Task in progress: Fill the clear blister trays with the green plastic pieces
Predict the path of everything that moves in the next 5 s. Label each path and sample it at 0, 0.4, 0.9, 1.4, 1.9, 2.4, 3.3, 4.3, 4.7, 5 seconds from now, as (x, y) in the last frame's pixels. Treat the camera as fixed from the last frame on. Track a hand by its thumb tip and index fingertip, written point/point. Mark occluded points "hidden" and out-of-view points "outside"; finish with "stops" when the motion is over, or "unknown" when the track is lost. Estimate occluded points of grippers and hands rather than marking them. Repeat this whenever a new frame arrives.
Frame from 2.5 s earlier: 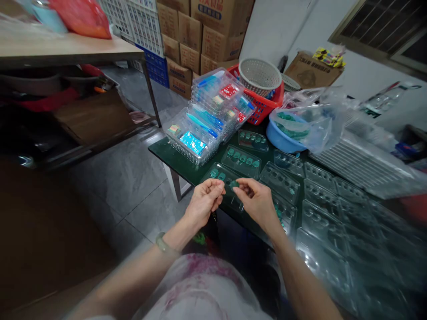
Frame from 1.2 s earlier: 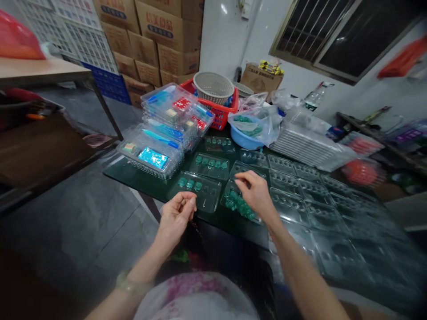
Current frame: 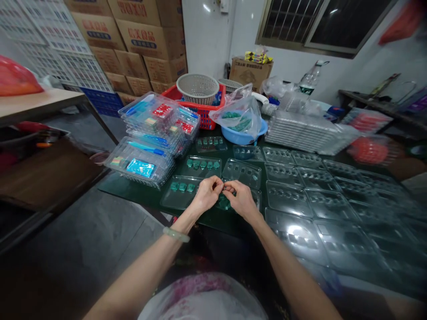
green plastic piece: hidden hidden (221, 187) (218, 202) (210, 211) (209, 216) (211, 221) (203, 211) (201, 192) (197, 190)
left hand: (221, 184)/(222, 188) (215, 198)/(227, 190) (221, 183)/(223, 188) (214, 198)/(219, 209) (209, 205)/(210, 220) (206, 209)/(205, 226) (207, 216)/(211, 220) (199, 214)/(200, 212) (189, 205)/(190, 203) (187, 210)/(188, 207)
right hand: (226, 190)/(223, 187) (234, 190)/(230, 187) (227, 194)/(225, 187) (220, 206)/(219, 197) (217, 216)/(211, 209) (218, 220)/(210, 210) (215, 217)/(218, 219) (206, 216)/(205, 211) (201, 195)/(204, 192) (198, 191)/(200, 189)

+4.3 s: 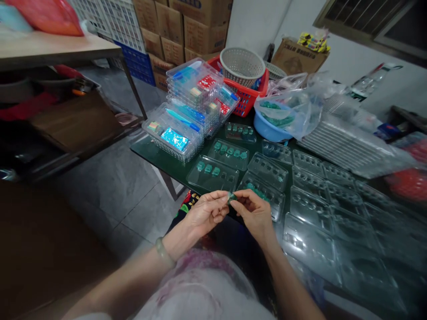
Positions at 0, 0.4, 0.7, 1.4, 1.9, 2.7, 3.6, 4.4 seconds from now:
green plastic piece: (232, 196) (230, 177) (223, 174) stops
green plastic piece: hidden hidden hidden hidden hidden (262, 185) (253, 196) (237, 195)
left hand: (229, 198)/(228, 196) (219, 186)/(218, 185) (215, 191)/(214, 188) (236, 191)/(238, 188) (251, 185)/(254, 185) (267, 187)/(265, 184) (251, 196)/(251, 191) (236, 188)/(234, 195)
right hand: (233, 202)/(233, 197) (229, 181)/(232, 178) (222, 175)/(225, 174) (265, 180)/(262, 176) (257, 193)/(255, 192) (266, 190)/(264, 184) (257, 195)/(255, 197) (241, 201)/(236, 193)

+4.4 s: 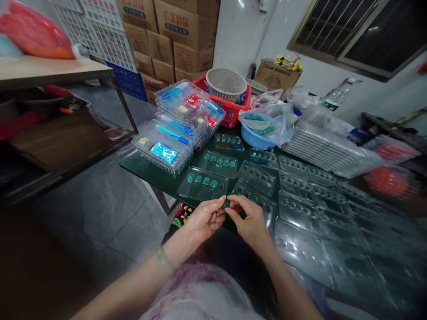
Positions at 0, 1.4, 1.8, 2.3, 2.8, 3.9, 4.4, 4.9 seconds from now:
green plastic piece: (226, 204) (222, 184) stops
green plastic piece: hidden hidden hidden (260, 200) (258, 196) (254, 207) (252, 203) (251, 200)
left hand: (225, 197)/(223, 204) (217, 185)/(222, 178) (238, 204)/(242, 201) (255, 203)/(258, 198) (260, 200)/(256, 199) (255, 203)/(252, 209) (253, 205)/(246, 205) (249, 202)/(251, 198)
right hand: (230, 209)/(225, 202) (235, 184)/(235, 170) (258, 211)/(255, 204) (264, 202)/(262, 198) (258, 202)/(256, 196) (256, 206)/(248, 201) (256, 202)/(251, 200) (257, 205)/(248, 206)

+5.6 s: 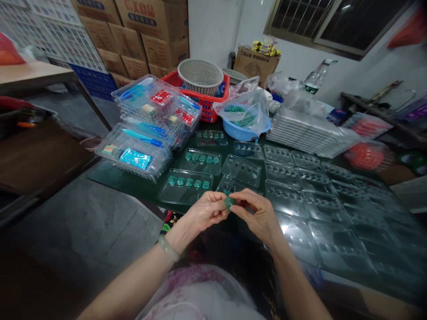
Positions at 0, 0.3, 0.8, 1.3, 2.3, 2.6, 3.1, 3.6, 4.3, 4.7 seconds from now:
green plastic piece: (229, 203) (229, 202) (235, 160) (228, 160) stops
green plastic piece: hidden hidden hidden hidden hidden hidden (249, 199) (243, 197) (240, 188) (242, 163)
left hand: (232, 203)/(231, 207) (231, 202)/(232, 197) (221, 193)/(223, 192) (210, 198)/(215, 197) (229, 204)/(234, 200) (232, 199)/(236, 194) (246, 202)/(252, 197) (241, 203)/(244, 203) (237, 187)/(238, 190) (224, 184)/(225, 185)
right hand: (233, 206)/(229, 199) (233, 203)/(231, 200) (234, 160)/(234, 158) (231, 162)/(226, 161) (246, 204)/(242, 200) (245, 201)/(243, 201) (250, 195)/(249, 199) (247, 195)/(245, 197) (240, 193)/(237, 188) (242, 164)/(242, 161)

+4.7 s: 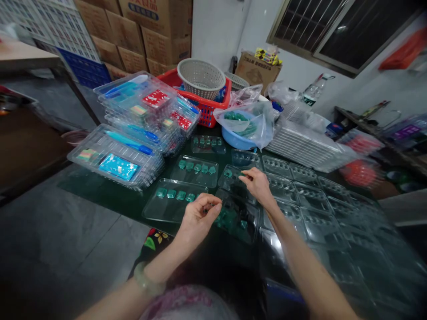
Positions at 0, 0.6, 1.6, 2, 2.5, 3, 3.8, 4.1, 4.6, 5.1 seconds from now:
green plastic piece: hidden hidden hidden (246, 218) (238, 220) (253, 179) (242, 179) (245, 180) stops
left hand: (222, 205)/(223, 205) (212, 214)/(216, 216) (228, 225)/(232, 220) (239, 224)/(240, 224) (240, 216)/(239, 218) (230, 205)/(229, 204) (215, 217)/(216, 216) (214, 217)/(216, 213) (236, 228)/(239, 223) (245, 220)/(243, 226)
right hand: (241, 177)/(241, 173) (238, 175)/(237, 172) (254, 229)/(242, 221) (250, 222)/(247, 216) (243, 227)/(241, 226) (251, 182)/(252, 176) (243, 182)/(239, 179) (251, 187)/(249, 176) (248, 235)/(245, 224) (250, 229)/(248, 218)

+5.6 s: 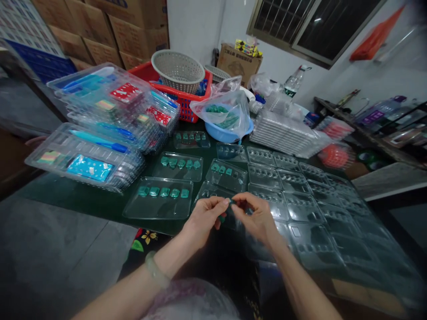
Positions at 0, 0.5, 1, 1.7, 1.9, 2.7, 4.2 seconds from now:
green plastic piece: (230, 204) (236, 173) (235, 174) (236, 174) (236, 174) (238, 180) (238, 180)
left hand: (228, 200)/(231, 208) (202, 198)/(205, 200) (202, 201)/(204, 205) (201, 204)/(203, 207) (203, 205)/(205, 207) (212, 217)/(216, 212) (223, 217)/(218, 219)
right hand: (236, 202)/(234, 198) (238, 173)/(236, 171) (237, 172)/(237, 174) (238, 174)/(235, 172) (238, 175)/(235, 175) (227, 218)/(224, 215) (225, 224)/(227, 212)

